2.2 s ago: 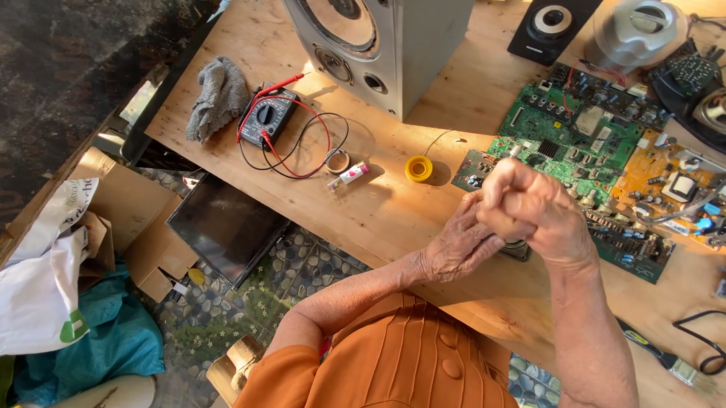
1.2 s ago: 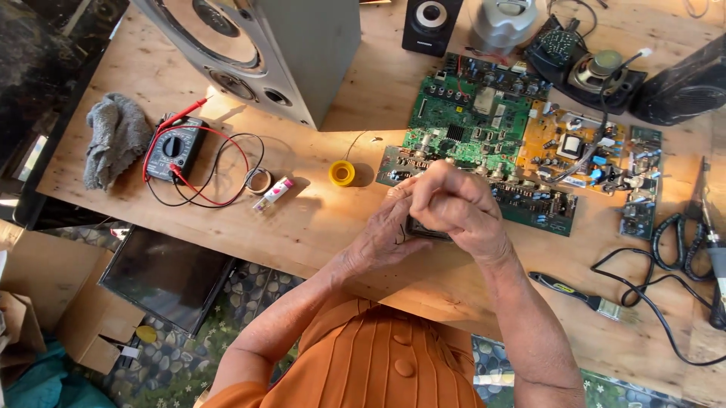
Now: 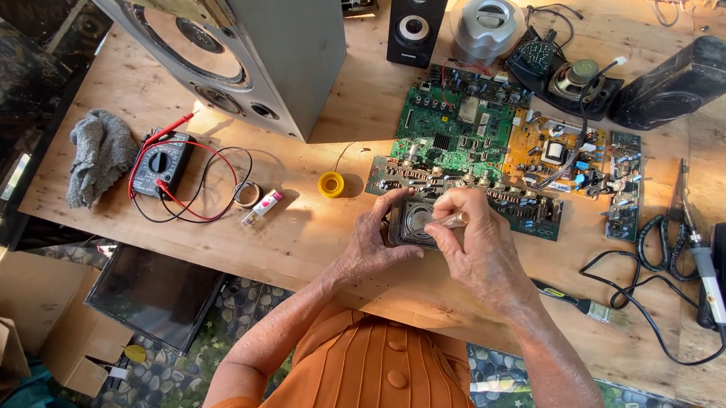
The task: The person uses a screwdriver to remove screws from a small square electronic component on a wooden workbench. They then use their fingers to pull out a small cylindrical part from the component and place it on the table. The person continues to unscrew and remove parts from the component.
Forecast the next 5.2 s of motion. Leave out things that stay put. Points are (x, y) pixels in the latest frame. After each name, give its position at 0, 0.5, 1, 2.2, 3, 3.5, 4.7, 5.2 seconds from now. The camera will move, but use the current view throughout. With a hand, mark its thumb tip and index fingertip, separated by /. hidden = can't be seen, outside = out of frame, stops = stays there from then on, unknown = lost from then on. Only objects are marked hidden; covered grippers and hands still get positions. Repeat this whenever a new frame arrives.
clear-handled tester screwdriver: (449, 220) (432, 221) hidden hidden (503, 251) (517, 266) (510, 270) (504, 242)
left hand: (429, 256)/(410, 187) (428, 253)/(409, 187) (427, 253)/(408, 186) (415, 235)/(413, 230) (401, 226)/(413, 232) (357, 161)/(354, 164) (435, 259)/(422, 187) (433, 259)/(424, 197)
right hand: (431, 224)/(443, 209) (422, 225)/(425, 208) (424, 223)/(416, 200) (422, 233)/(413, 219) (541, 270)/(556, 263) (544, 270)/(555, 267) (509, 263)/(533, 258) (508, 240)/(524, 238)

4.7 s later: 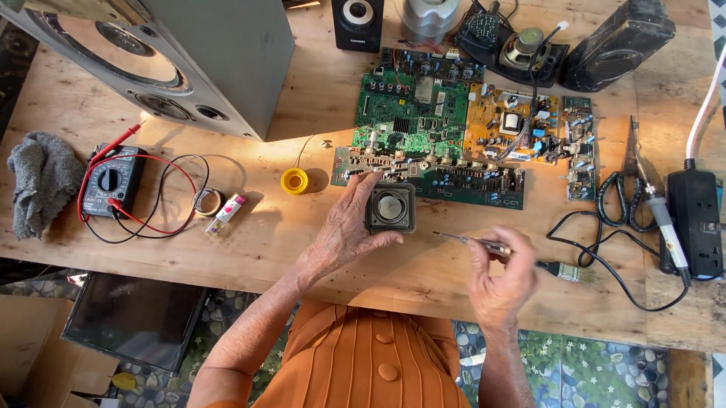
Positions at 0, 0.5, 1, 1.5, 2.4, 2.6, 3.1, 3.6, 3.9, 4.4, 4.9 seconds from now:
clear-handled tester screwdriver: (476, 243) (464, 215) (453, 209) (435, 190) hidden hidden hidden hidden (422, 168) (424, 168) (429, 171)
black square speaker housing: (390, 211) (390, 212) (388, 212) (388, 212) (389, 210) (387, 211) (395, 224) stops
left hand: (403, 242)/(382, 171) (401, 242)/(385, 181) (400, 245)/(385, 183) (401, 243)/(385, 182) (400, 241)/(384, 181) (401, 241)/(384, 180) (407, 199)/(410, 186) (413, 185)/(408, 182) (419, 184)/(412, 183) (416, 186)/(417, 182) (415, 195)/(409, 191)
right hand: (474, 236)/(497, 228) (466, 213)/(482, 209) (459, 210)/(473, 204) (455, 180)/(455, 169) (431, 152)/(409, 160) (406, 147)/(404, 127) (402, 154)/(388, 139) (405, 149)/(395, 144) (403, 168)/(421, 154) (415, 168)/(423, 155) (429, 168)/(425, 148)

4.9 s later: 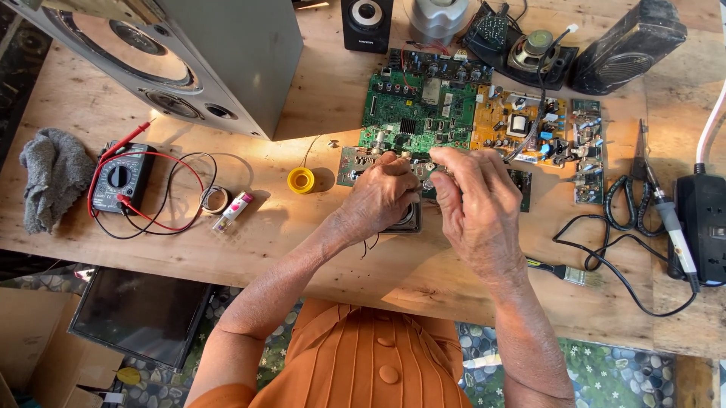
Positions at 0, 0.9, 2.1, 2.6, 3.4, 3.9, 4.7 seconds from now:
clear-handled tester screwdriver: (436, 172) (496, 206) (477, 229) (461, 237) (464, 231) (453, 207) (450, 209)
black square speaker housing: (404, 223) (395, 212) (408, 212) (408, 214) (407, 212) hidden hidden
left hand: (420, 196)/(415, 192) (360, 135)/(355, 143) (408, 218)/(406, 215) (412, 225)/(410, 218) (411, 225)/(411, 219) (438, 223)/(441, 216) (437, 222)/(428, 222)
right hand: (435, 169)/(432, 149) (528, 199)/(528, 194) (488, 238)/(492, 222) (465, 243)/(469, 230) (479, 229)/(479, 225) (439, 212)/(446, 204) (415, 214)/(399, 224)

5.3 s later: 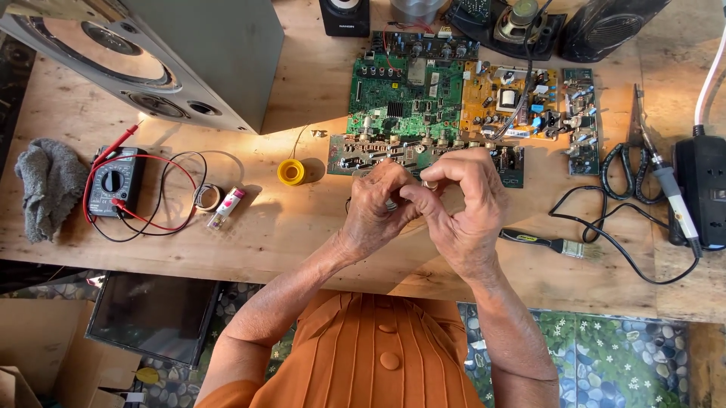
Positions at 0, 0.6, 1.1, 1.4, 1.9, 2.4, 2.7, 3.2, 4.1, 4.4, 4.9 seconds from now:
clear-handled tester screwdriver: (429, 185) (436, 189) (433, 186) (425, 193) (423, 192) (421, 191) (424, 190) (433, 201) (510, 219) (491, 219) (474, 213)
clear square plastic cover: hidden hidden hidden hidden hidden hidden hidden (399, 198) (381, 194) (385, 193) (378, 172)
left hand: (427, 199)/(416, 191) (431, 197)/(422, 187) (425, 200)/(423, 189) (424, 200)/(424, 191) (421, 201)/(418, 192) (420, 201)/(416, 190) (417, 199)/(418, 190) (399, 207)/(403, 203) (338, 141)/(332, 133) (389, 225)/(389, 169) (377, 201)/(370, 148)
right hand: (407, 182)/(428, 176) (421, 187)/(429, 169) (415, 190)/(428, 172) (418, 191)/(416, 170) (418, 190)/(415, 168) (411, 192)/(415, 168) (411, 192)/(414, 172) (424, 202)/(429, 188) (519, 219)/(535, 206) (497, 218)/(511, 206) (483, 211)/(492, 203)

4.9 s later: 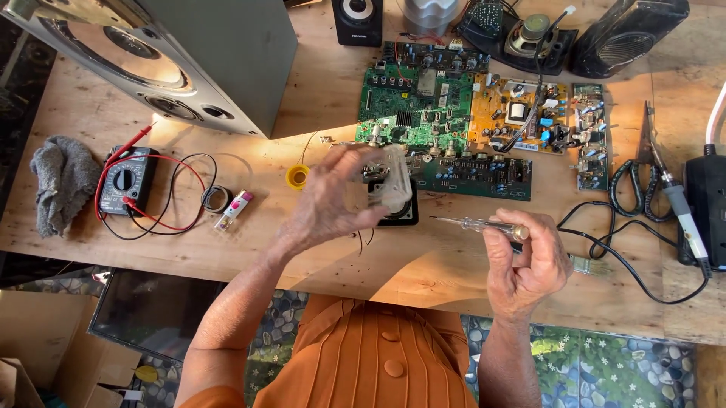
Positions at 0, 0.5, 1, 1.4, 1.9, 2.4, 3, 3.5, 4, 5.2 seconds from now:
clear-handled tester screwdriver: (483, 226) (471, 216) (469, 209) (464, 212) (462, 213) (473, 218) (538, 210) (523, 215) (494, 225) (411, 196)
clear square plastic cover: (388, 181) (328, 210) (323, 228) (328, 236) stops
small round speaker driver: (395, 206) (395, 206) (395, 206) (399, 206) (388, 197) (394, 199) (380, 197) (359, 181) stops
left hand: (387, 210)/(381, 157) (339, 236)/(329, 187) (343, 241)/(330, 194) (405, 226)/(405, 189) (402, 215)/(407, 176) (394, 198)/(396, 174) (364, 185)/(371, 168) (338, 164)/(357, 159) (343, 154)/(360, 153) (331, 157)/(359, 167)
right hand: (493, 224)/(502, 217) (484, 215)/(491, 208) (497, 209)/(495, 199) (491, 215)/(485, 207) (490, 218)/(486, 209) (505, 226)/(504, 215) (582, 220)/(571, 210) (562, 225)/(559, 216) (501, 224)/(502, 221) (393, 196)/(402, 196)

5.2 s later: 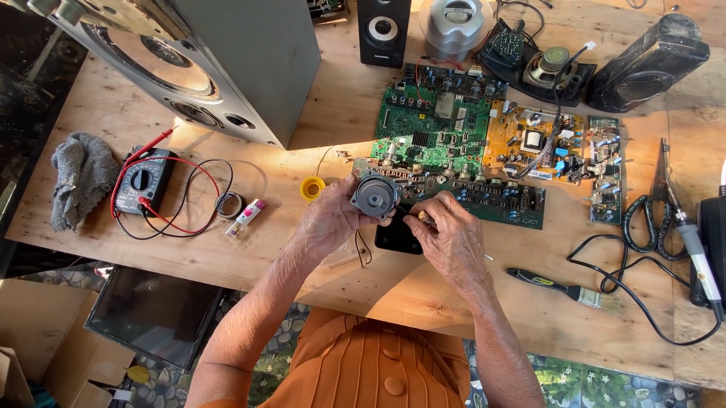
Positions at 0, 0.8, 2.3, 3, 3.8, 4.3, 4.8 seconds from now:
clear-handled tester screwdriver: (425, 216) (430, 216) (435, 212) (470, 206) (453, 210) (455, 208) (437, 223)
small round speaker driver: (374, 197) (381, 202) (377, 196) (379, 187) (379, 179) stops
left hand: (349, 172)/(376, 184) (349, 181)/(380, 191) (361, 193)/(379, 183) (359, 188)/(385, 176) (361, 178)/(390, 157) stops
right hand: (408, 215)/(416, 215) (410, 215)/(415, 209) (416, 207)/(416, 203) (481, 213)/(481, 209) (454, 212)/(469, 208) (451, 207)/(466, 206) (432, 223)/(440, 224)

